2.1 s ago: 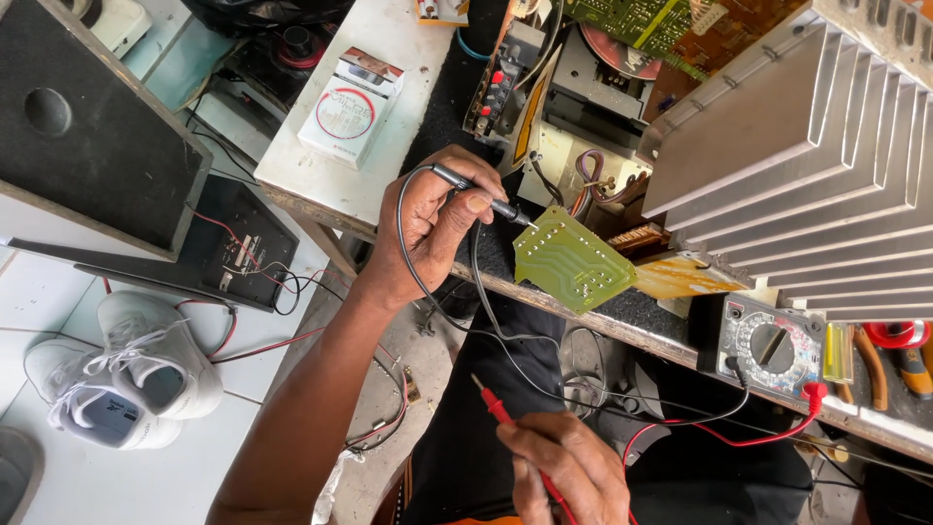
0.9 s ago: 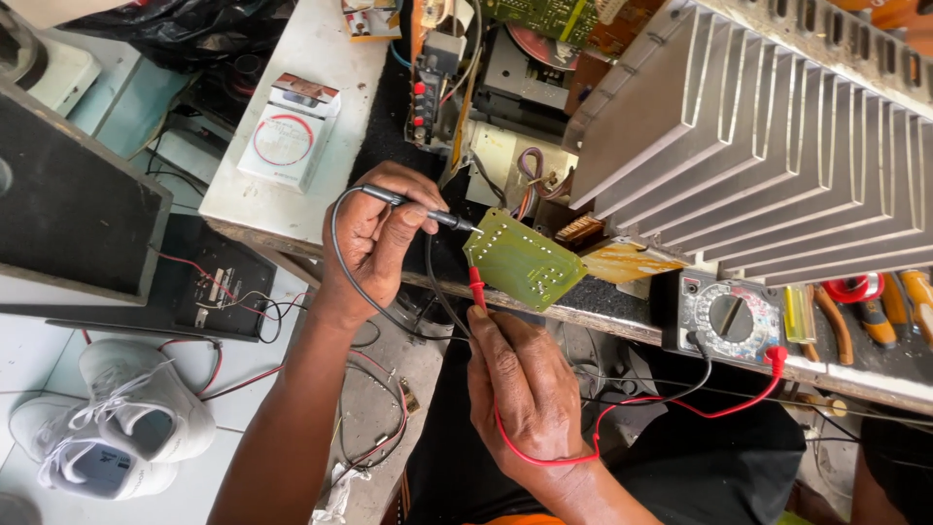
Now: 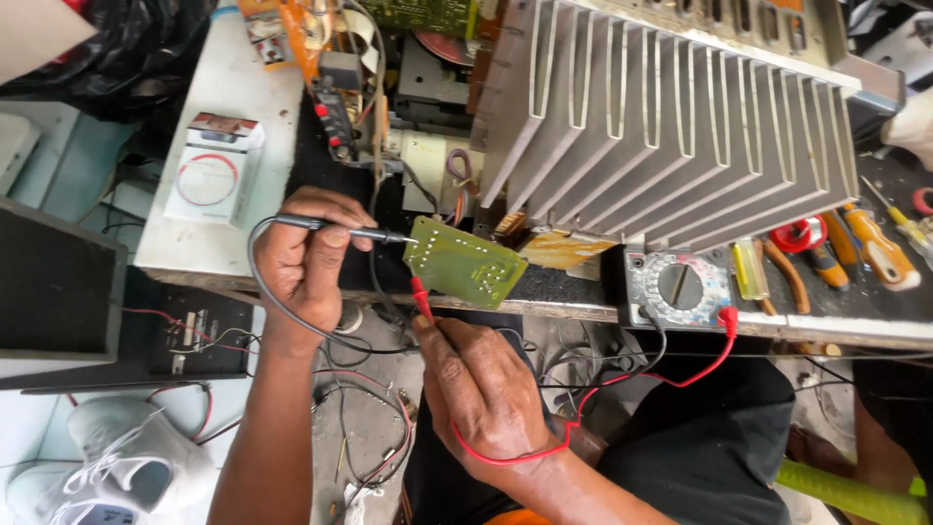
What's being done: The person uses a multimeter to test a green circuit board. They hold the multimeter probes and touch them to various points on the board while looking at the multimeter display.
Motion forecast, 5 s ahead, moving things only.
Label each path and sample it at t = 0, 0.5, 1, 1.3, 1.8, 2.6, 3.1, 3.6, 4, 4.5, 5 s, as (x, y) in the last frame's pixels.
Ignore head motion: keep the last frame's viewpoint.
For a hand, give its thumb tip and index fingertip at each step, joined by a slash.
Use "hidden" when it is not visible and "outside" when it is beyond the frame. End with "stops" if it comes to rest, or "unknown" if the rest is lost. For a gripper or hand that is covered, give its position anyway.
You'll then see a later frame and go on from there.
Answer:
red multimeter probe: (429, 321) (427, 320) (438, 320) (439, 338) (427, 337) (424, 325) (420, 325) stops

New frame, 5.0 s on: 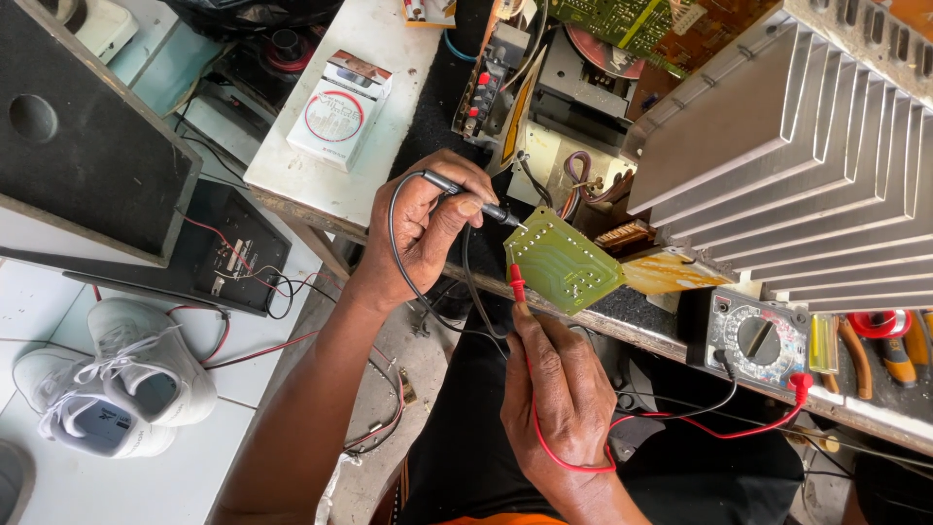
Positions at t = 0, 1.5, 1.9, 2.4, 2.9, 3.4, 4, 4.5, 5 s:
red multimeter probe: (520, 308) (582, 308) (580, 309) (582, 308) (580, 308) (586, 325) (590, 336) (582, 337) (579, 347)
right hand: (515, 338)/(520, 311) (576, 334)/(584, 314) (572, 336)/(580, 314) (574, 336)/(581, 313) (570, 335)/(577, 311) (583, 349)/(584, 329) (587, 358)/(589, 337) (579, 361)/(581, 344) (579, 367)/(579, 351)

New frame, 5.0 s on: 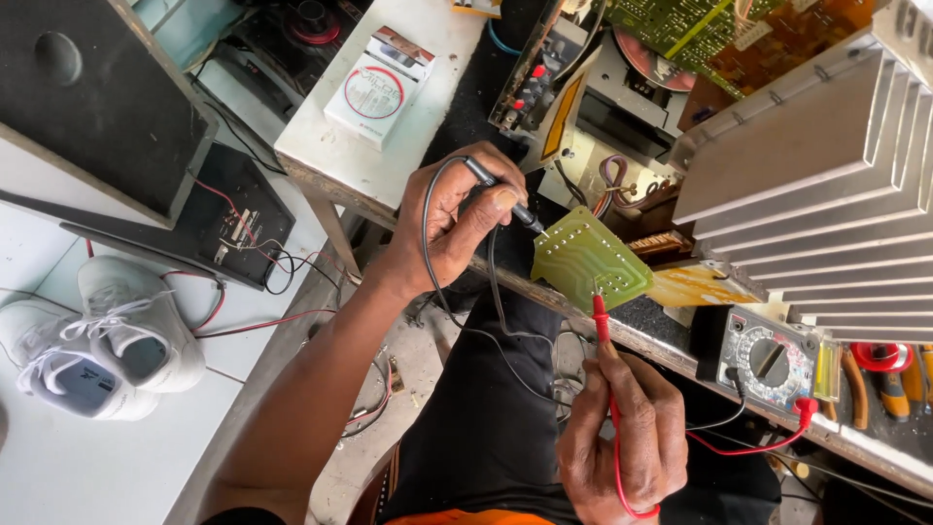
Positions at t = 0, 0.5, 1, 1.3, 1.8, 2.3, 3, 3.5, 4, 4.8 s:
red multimeter probe: (605, 350) (603, 353) (626, 350) (627, 342) (628, 325) (630, 324) (632, 324) (619, 370) (634, 360) (630, 357)
right hand: (603, 370)/(605, 354) (600, 370)/(601, 357) (620, 365)/(628, 358) (619, 363)/(629, 346) (618, 351)/(631, 334) (618, 354)/(633, 326) (620, 354)/(636, 331) (613, 386)/(618, 371) (622, 378)/(639, 361) (618, 376)/(633, 359)

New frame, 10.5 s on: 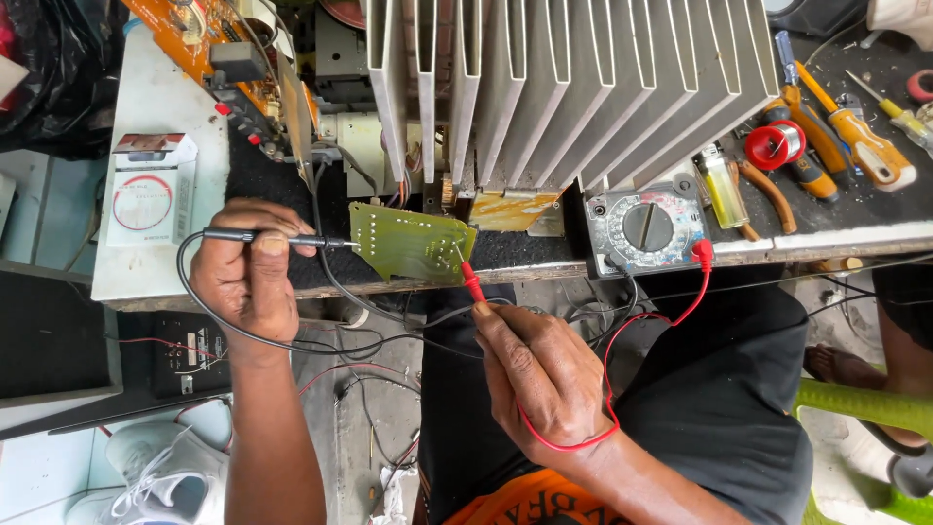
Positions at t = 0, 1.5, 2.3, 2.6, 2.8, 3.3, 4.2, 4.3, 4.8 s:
red multimeter probe: (484, 309) (481, 314) (479, 316) (477, 316) (477, 315) (472, 315) (471, 312) (471, 313) (477, 342)
right hand: (488, 336)/(482, 309) (485, 343)/(478, 320) (481, 340)/(474, 319) (481, 341)/(475, 319) (480, 341)/(475, 321) (477, 340)/(470, 315) (474, 340)/(467, 316) (475, 339)/(468, 317) (482, 362)/(475, 349)

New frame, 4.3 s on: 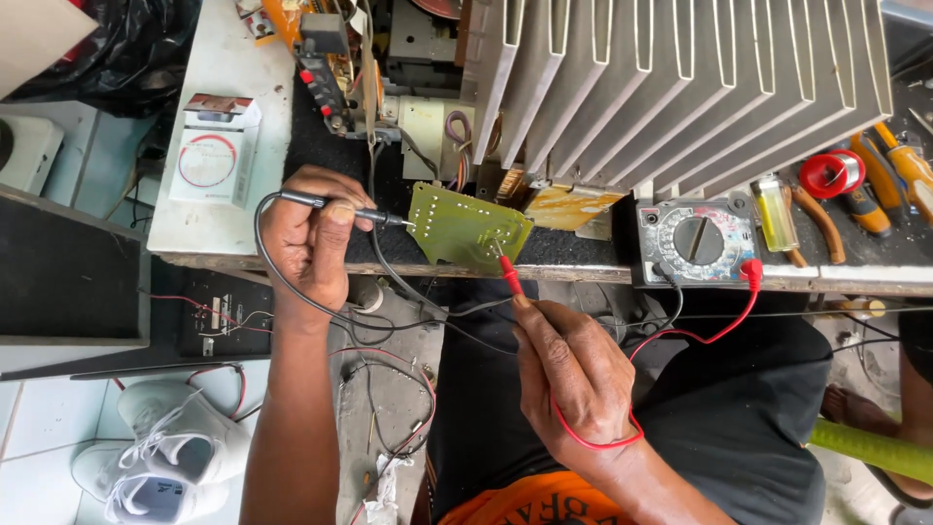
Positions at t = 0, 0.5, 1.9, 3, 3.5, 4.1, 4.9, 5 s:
red multimeter probe: (522, 302) (524, 331) (501, 336) (508, 317) (507, 317) (512, 317) stops
right hand: (522, 329)/(520, 305) (528, 352)/(522, 338) (503, 352)/(498, 341) (508, 337)/(505, 319) (508, 340)/(505, 320) (515, 340)/(511, 319) stops

